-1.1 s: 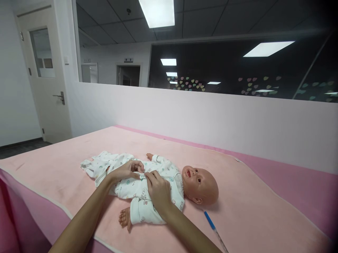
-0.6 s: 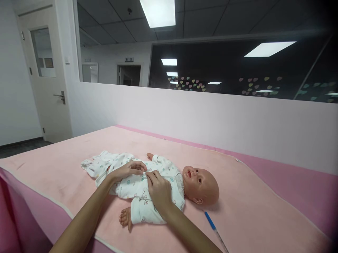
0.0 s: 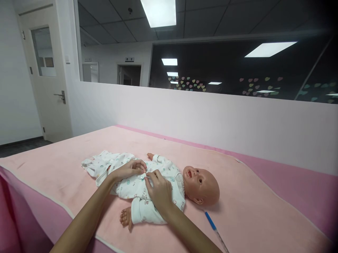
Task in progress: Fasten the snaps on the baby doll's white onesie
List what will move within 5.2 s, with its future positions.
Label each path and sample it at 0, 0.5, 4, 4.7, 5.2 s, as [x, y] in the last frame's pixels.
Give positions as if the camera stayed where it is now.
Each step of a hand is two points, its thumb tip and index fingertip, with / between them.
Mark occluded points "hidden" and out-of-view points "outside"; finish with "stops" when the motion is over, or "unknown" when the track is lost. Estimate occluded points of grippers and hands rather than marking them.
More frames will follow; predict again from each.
clear pen with blue cap: [217, 233] [217, 233] [176, 206] [231, 194] [268, 210]
left hand: [146, 172]/[147, 169] [146, 173]/[147, 172] [144, 164]/[142, 165] stops
right hand: [149, 176]/[147, 176] [148, 176]/[147, 178] [185, 207]/[175, 197] [214, 186]/[213, 181] [217, 193]/[214, 192]

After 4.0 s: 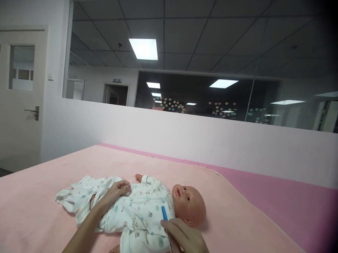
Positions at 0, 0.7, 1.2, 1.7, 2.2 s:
clear pen with blue cap: [167, 228] [210, 206] [235, 216] outside [189, 250]
left hand: [132, 187]/[130, 188] [132, 187]/[131, 188] [131, 187]/[130, 188] [136, 172]/[136, 172] [164, 205]/[166, 202]
right hand: [175, 228]/[165, 219] [197, 201]/[196, 197] [200, 208]/[198, 208] [204, 251]/outside [203, 246]/[193, 246]

